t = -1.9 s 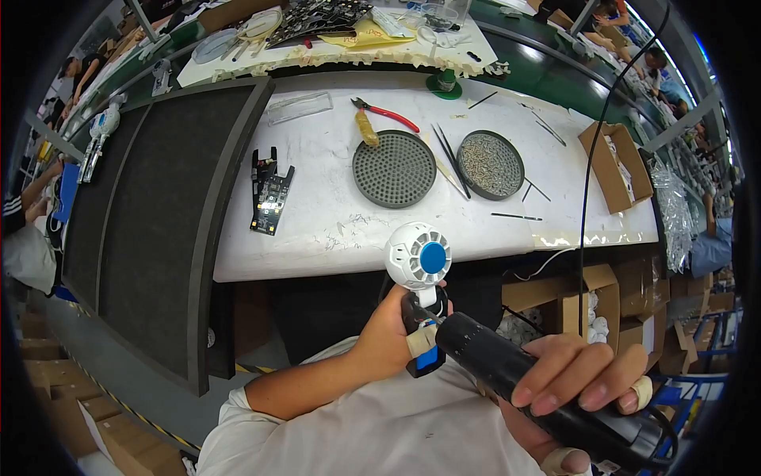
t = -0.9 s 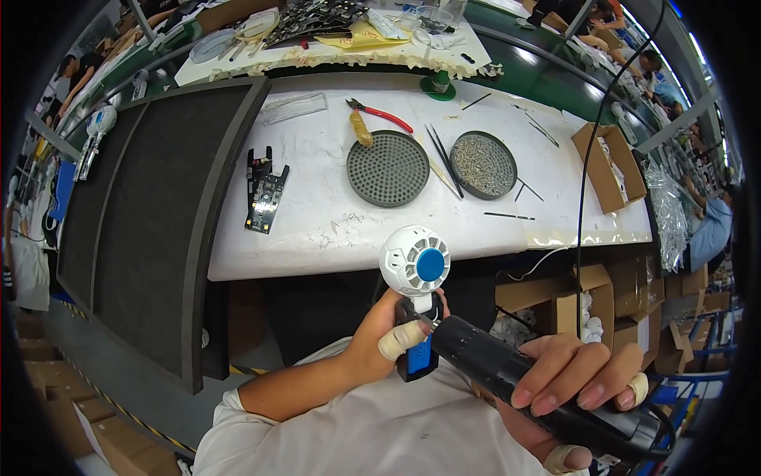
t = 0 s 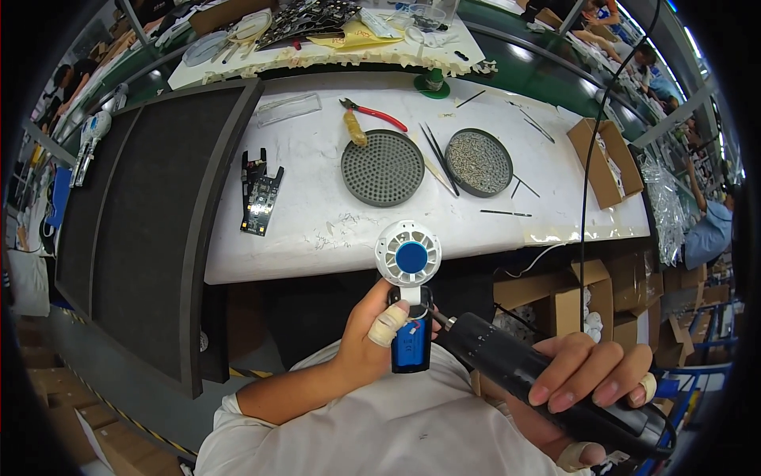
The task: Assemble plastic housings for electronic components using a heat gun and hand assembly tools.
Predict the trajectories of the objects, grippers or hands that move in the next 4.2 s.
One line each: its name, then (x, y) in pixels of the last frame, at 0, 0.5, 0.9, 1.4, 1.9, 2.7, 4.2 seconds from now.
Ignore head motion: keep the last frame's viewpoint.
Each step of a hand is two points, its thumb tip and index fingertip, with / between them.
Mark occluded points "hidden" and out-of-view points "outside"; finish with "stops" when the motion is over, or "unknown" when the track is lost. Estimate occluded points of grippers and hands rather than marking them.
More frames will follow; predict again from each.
black corded electric screwdriver: (547, 383) (553, 376) (559, 374) (565, 367) (547, 376) (515, 131) (518, 123)
round white fan head with blue cap: (408, 253) (419, 257) (421, 254) (421, 253) (412, 263) (378, 230) (447, 233)
black handle housing with blue battery: (410, 336) (416, 336) (418, 335) (418, 335) (406, 338) (395, 315) (368, 257)
left hand: (406, 301)/(424, 280) (420, 321)/(420, 285) (423, 317)/(423, 282) (424, 313)/(428, 281) (423, 308)/(421, 284) (405, 310)/(396, 261) (369, 282)/(358, 239)
right hand: (577, 471)/(639, 396) (561, 451)/(623, 372) (565, 450)/(627, 366) (569, 451)/(633, 363) (557, 464)/(618, 390) (571, 117)/(550, 121) (447, 224)/(445, 215)

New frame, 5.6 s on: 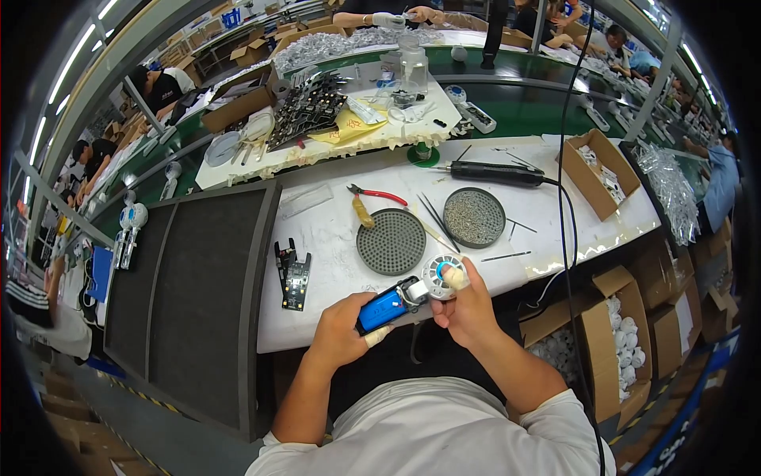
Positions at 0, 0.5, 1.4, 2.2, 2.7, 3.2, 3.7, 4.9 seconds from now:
black corded electric screwdriver: (496, 174) (496, 174) (514, 205) (476, 318) (472, 319) (466, 320) (459, 323) (456, 326)
round white fan head with blue cap: (445, 276) (421, 275) (346, 268) (334, 268) stops
black handle housing with blue battery: (385, 307) (387, 331) (373, 330) (372, 329) (374, 328) (371, 323) stops
left hand: (390, 328)/(374, 297) (391, 350)/(400, 325) (386, 328)/(369, 290) (386, 329)/(362, 290) (388, 323)/(362, 288) (383, 322)/(361, 290) (382, 323)/(359, 293) (383, 321)/(366, 294)
right hand: (440, 272)/(441, 262) (424, 270)/(416, 254) (550, 229)/(545, 199) (533, 326)/(518, 293) (530, 327)/(512, 295) (532, 330)/(515, 297) (533, 331)/(514, 305) (528, 325)/(512, 299)

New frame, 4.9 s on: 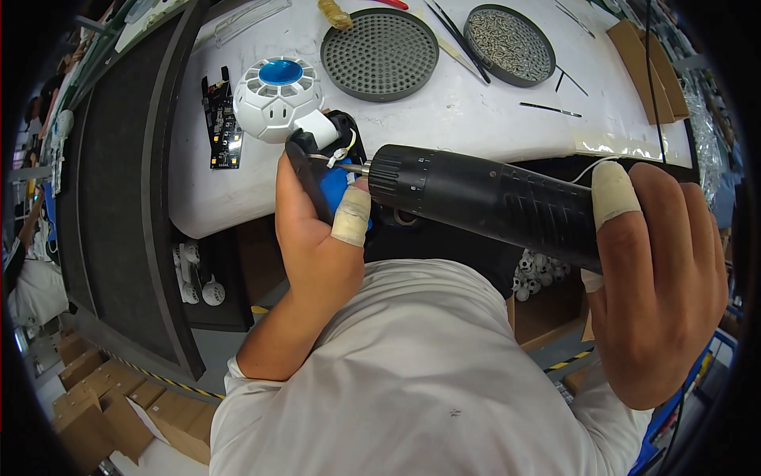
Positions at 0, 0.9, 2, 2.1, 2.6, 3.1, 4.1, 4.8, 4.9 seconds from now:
black corded electric screwdriver: (493, 202) (552, 112) (514, 2) stops
round white fan head with blue cap: (278, 99) (281, 96) (483, 133) (483, 124) (481, 113) (496, 131) (556, 182) (649, 122) (649, 122)
black handle housing with blue battery: (332, 184) (330, 208) (368, 202) (363, 195) (324, 159) (306, 141) (298, 139) stops
small black hinge bracket: hidden hidden (416, 172) (413, 160) (420, 143) (430, 160) (439, 219) (378, 170) (379, 174)
left hand: (363, 180)/(332, 131) (353, 203)/(331, 136) (394, 230)/(385, 160) (379, 218)/(364, 163) (307, 148)/(302, 143) (281, 131)/(277, 122) (440, 251)/(457, 192) (397, 184)/(392, 134) (395, 191)/(393, 142)
right hand: (600, 230)/(613, 185) (616, 172)/(627, 107) (462, 120)/(448, 105) (463, 110)/(451, 100) (479, 88)/(462, 87) (490, 111)/(474, 104) (546, 158)/(529, 142) (578, 193)/(581, 186) (617, 216)/(620, 213)

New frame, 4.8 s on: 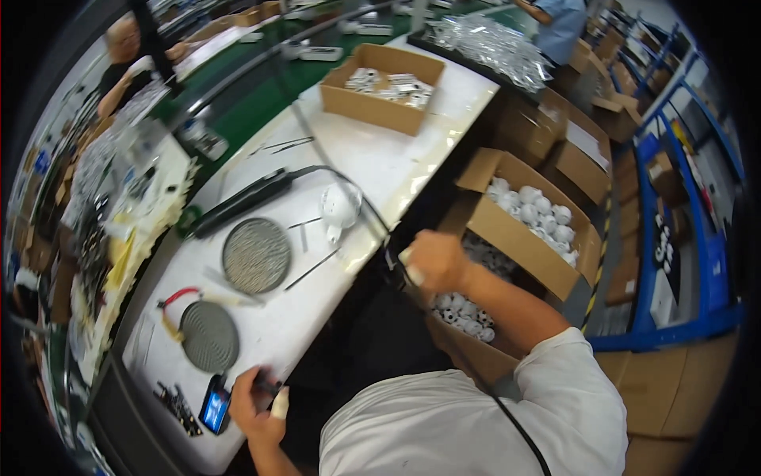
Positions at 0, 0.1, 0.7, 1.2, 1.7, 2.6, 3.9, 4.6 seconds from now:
round white fan head with blue cap: (340, 206) (340, 206) (340, 206) (365, 217) (338, 132) stops
small black hinge bracket: (266, 393) (269, 394) (272, 392) (282, 388) (286, 389) (281, 395) (311, 430) hidden
left hand: (284, 390)/(257, 368) (287, 394)/(261, 372) (291, 389)/(260, 369) (299, 382)/(269, 363) (304, 385)/(276, 366) (296, 407)/(267, 374) (331, 433)/(296, 412) (334, 420)/(302, 398)
right hand: (417, 262)/(412, 258) (483, 215)/(484, 208) (427, 260)/(404, 265) (368, 245)/(353, 203) (348, 149)/(327, 123) (533, 225)/(539, 217) (315, 401)/(306, 380) (307, 390)/(302, 369)

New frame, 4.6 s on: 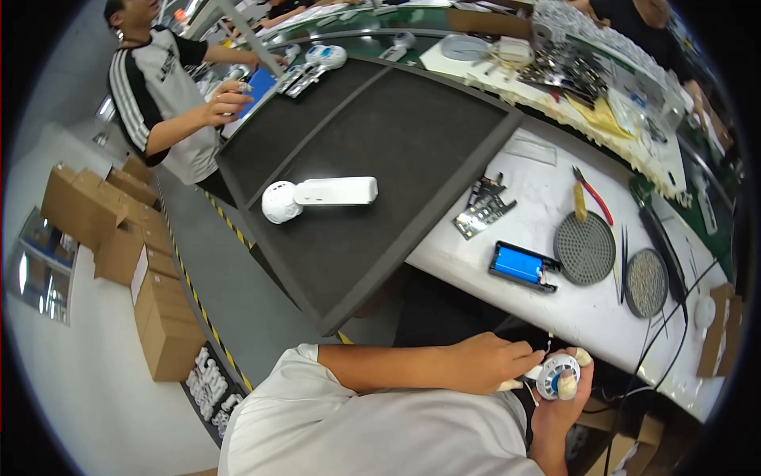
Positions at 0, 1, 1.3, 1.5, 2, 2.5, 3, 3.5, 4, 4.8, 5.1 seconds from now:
black handle housing with blue battery: (521, 265) (521, 265) (524, 269) (528, 268) (531, 275) (528, 275) (525, 309) (525, 342) (530, 334) (520, 362) (504, 380)
round white fan head with blue cap: (558, 376) (580, 343) (597, 335) (607, 318) (607, 317) (601, 308) (612, 337) (597, 364) (593, 360) (584, 339) (557, 355)
small black hinge bracket: hidden (546, 340) (569, 330) (579, 313) (579, 319) (568, 306) (575, 332) (560, 351) (556, 350) hidden hidden
left hand: (515, 386)/(541, 354) (502, 324)/(509, 276) (508, 278)/(513, 239) (511, 269)/(522, 229) (512, 280)/(526, 246) (524, 300)/(543, 251) (519, 336)/(546, 320) (523, 355)/(536, 346) (523, 353)/(535, 347) (536, 356)/(550, 325) (532, 366)/(548, 340)
right hand: (571, 368)/(570, 349) (606, 330)/(593, 310) (624, 321)/(612, 304) (632, 305)/(621, 288) (629, 304)/(620, 286) (625, 301)/(608, 283) (638, 330)/(618, 309) (615, 356)/(606, 335) (605, 350)/(601, 331) (534, 365)/(528, 355) (527, 373)/(527, 358)

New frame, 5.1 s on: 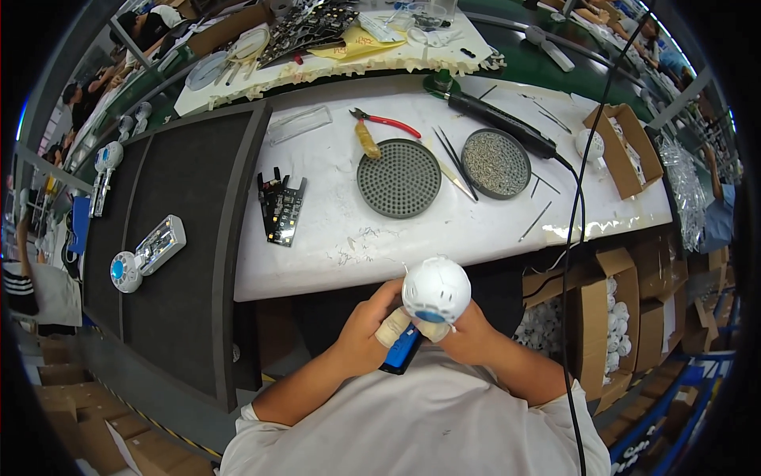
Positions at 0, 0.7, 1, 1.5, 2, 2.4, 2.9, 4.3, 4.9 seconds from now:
black corded electric screwdriver: (503, 123) (503, 123) (503, 123) (503, 123) (501, 120) (509, 120) (492, 270) (518, 415) (511, 402)
black handle housing with blue battery: (403, 345) (410, 363) (409, 365) (414, 359) (392, 341) (380, 341) (416, 329) (414, 350) (420, 346)
round white fan head with blue cap: (436, 292) (444, 300) (441, 302) (436, 296) (396, 266) (385, 259) (424, 282) (385, 258) (387, 256)
small black hinge bracket: hidden hidden hidden hidden hidden (383, 304) hidden (404, 306) (408, 301)
left hand: (417, 319)/(417, 284) (424, 345)/(428, 319) (425, 347)/(430, 323) (433, 344)/(434, 325) (403, 317)/(409, 300) (387, 314)/(397, 291) (428, 329)/(433, 276) (422, 338)/(408, 291) (426, 333)/(416, 292)
right hand: (417, 328)/(408, 313) (432, 317)/(437, 277) (427, 307)/(435, 285) (457, 270)/(447, 267) (517, 138)/(514, 119) (519, 136)/(519, 114) (506, 293)/(507, 253) outside/(609, 418) outside/(587, 409)

